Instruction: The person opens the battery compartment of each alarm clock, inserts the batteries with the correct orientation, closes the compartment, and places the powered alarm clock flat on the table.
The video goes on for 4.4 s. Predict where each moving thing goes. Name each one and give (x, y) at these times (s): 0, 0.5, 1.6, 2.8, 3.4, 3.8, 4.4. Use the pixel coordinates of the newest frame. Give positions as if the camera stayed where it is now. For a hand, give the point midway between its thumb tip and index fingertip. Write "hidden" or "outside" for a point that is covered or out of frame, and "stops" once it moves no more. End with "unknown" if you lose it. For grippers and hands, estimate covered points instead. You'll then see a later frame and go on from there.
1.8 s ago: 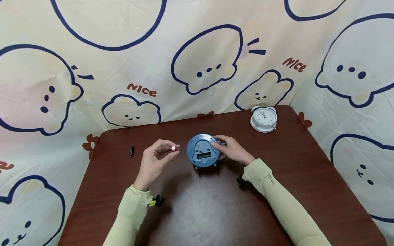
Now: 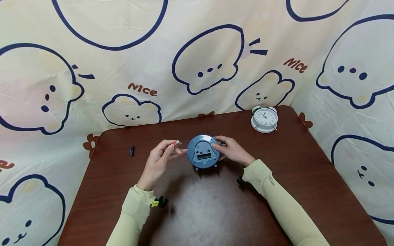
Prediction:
red battery: (174, 144) (173, 143) (181, 147) (188, 145) (193, 149) (201, 154) (204, 157)
left hand: (174, 145) (172, 145) (180, 148) (185, 148) (192, 151) (200, 156) (203, 158)

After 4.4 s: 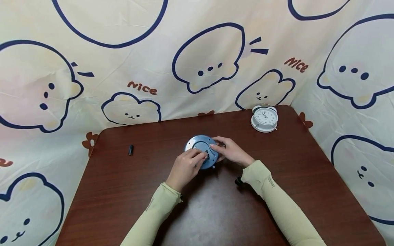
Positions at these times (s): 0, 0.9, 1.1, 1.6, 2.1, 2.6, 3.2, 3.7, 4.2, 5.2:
left hand: (202, 158) (203, 158) (204, 158) (205, 161) (205, 159) (206, 161) (205, 160) (206, 160) (204, 161) (184, 143)

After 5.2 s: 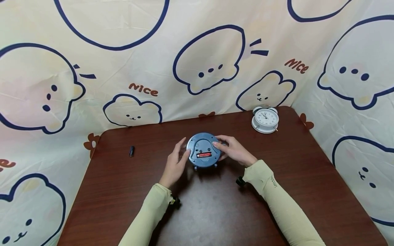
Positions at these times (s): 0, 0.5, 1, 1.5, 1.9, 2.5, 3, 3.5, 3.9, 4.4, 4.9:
blue battery cover: hidden hidden hidden (226, 146) (224, 144) (224, 146) (223, 145) (228, 137) (228, 137) (221, 142) (210, 155)
right hand: (208, 141) (208, 142) (210, 138) (222, 141) (222, 144) (222, 147) (220, 146) (224, 136) (225, 136) (219, 144) (208, 157)

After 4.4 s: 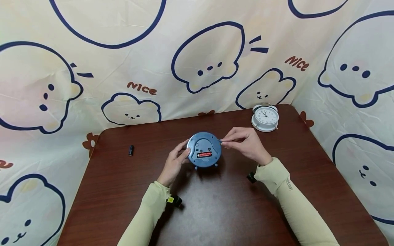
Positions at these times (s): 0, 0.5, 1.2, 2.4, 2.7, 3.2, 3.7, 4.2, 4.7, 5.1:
blue battery cover: (220, 141) (209, 154) (206, 156) stops
right hand: (219, 143) (208, 156) (204, 160) (206, 156) stops

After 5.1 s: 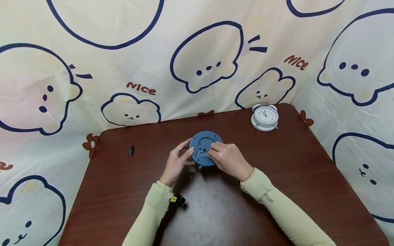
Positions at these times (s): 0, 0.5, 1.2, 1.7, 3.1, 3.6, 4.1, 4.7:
right hand: (204, 155) (204, 156) (203, 158) (204, 164) (200, 162) (199, 161) (197, 151) (193, 150)

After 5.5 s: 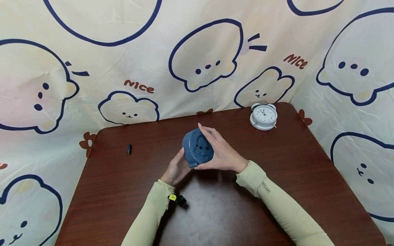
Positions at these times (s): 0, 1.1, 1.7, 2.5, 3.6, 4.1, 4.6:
right hand: (193, 147) (191, 151) (196, 149) (201, 140) (207, 134) (206, 135) (203, 146)

